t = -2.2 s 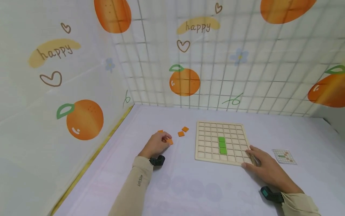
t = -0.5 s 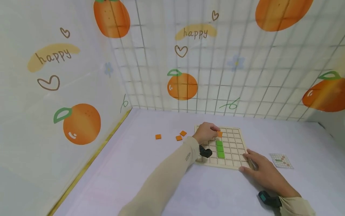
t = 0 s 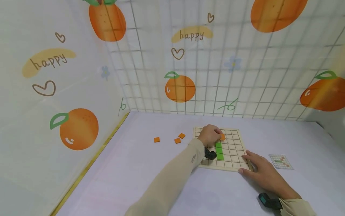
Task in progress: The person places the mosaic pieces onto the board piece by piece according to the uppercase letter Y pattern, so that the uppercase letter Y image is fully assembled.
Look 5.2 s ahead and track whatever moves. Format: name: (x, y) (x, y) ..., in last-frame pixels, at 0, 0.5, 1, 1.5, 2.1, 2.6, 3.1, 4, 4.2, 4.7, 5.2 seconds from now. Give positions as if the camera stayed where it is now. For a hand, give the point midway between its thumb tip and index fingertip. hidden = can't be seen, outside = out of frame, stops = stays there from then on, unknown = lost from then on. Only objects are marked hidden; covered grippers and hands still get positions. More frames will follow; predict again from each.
left hand: (220, 136) (222, 137) (222, 137) (223, 138) (222, 138) (223, 137) (211, 132) (169, 131) (162, 130) (155, 136) (156, 139)

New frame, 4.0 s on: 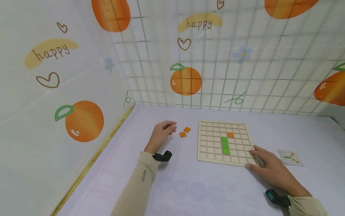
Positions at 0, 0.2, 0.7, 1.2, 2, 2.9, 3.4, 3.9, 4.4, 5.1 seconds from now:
orange square mosaic tile: (162, 133) (162, 133) (162, 133) (162, 133) (163, 128) (175, 131) (183, 132) (206, 130) (222, 130) (234, 127)
left hand: (174, 125) (167, 124) (160, 130) (161, 133) (162, 126) (175, 130) (183, 132) (206, 130) (221, 130) (233, 127)

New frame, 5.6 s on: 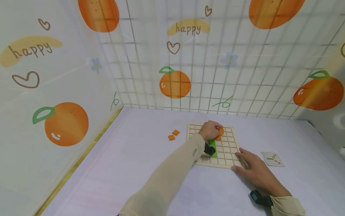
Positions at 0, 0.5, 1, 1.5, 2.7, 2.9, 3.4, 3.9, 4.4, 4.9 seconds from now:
left hand: (221, 131) (221, 130) (222, 131) (223, 131) (224, 128) (225, 129) (207, 131) (184, 127) (168, 128) (170, 136)

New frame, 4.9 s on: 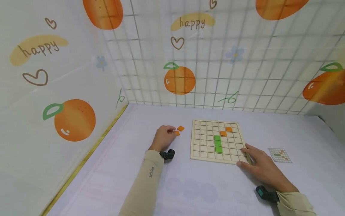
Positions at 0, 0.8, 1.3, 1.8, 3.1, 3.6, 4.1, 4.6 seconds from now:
orange square mosaic tile: (177, 133) (177, 133) (177, 131) (180, 129) (189, 128) (196, 127) (202, 128) (206, 128)
left hand: (175, 132) (175, 133) (176, 130) (180, 127) (189, 128) (195, 128) (201, 128) (204, 128)

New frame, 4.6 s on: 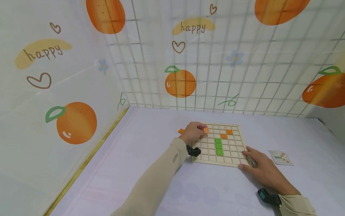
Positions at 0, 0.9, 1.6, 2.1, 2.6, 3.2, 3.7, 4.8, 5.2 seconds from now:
left hand: (205, 130) (209, 132) (209, 132) (209, 133) (209, 133) (209, 134) (204, 127) (180, 127) (181, 130)

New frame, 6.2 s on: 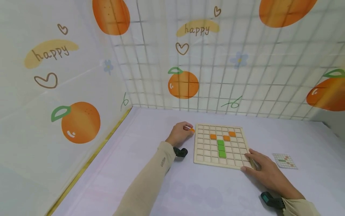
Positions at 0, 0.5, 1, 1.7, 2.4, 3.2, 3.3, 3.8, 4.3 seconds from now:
orange square mosaic tile: (192, 130) (200, 129) (202, 129) (206, 127) (206, 129) stops
left hand: (192, 131) (199, 128) (201, 129) (204, 126) (204, 127) stops

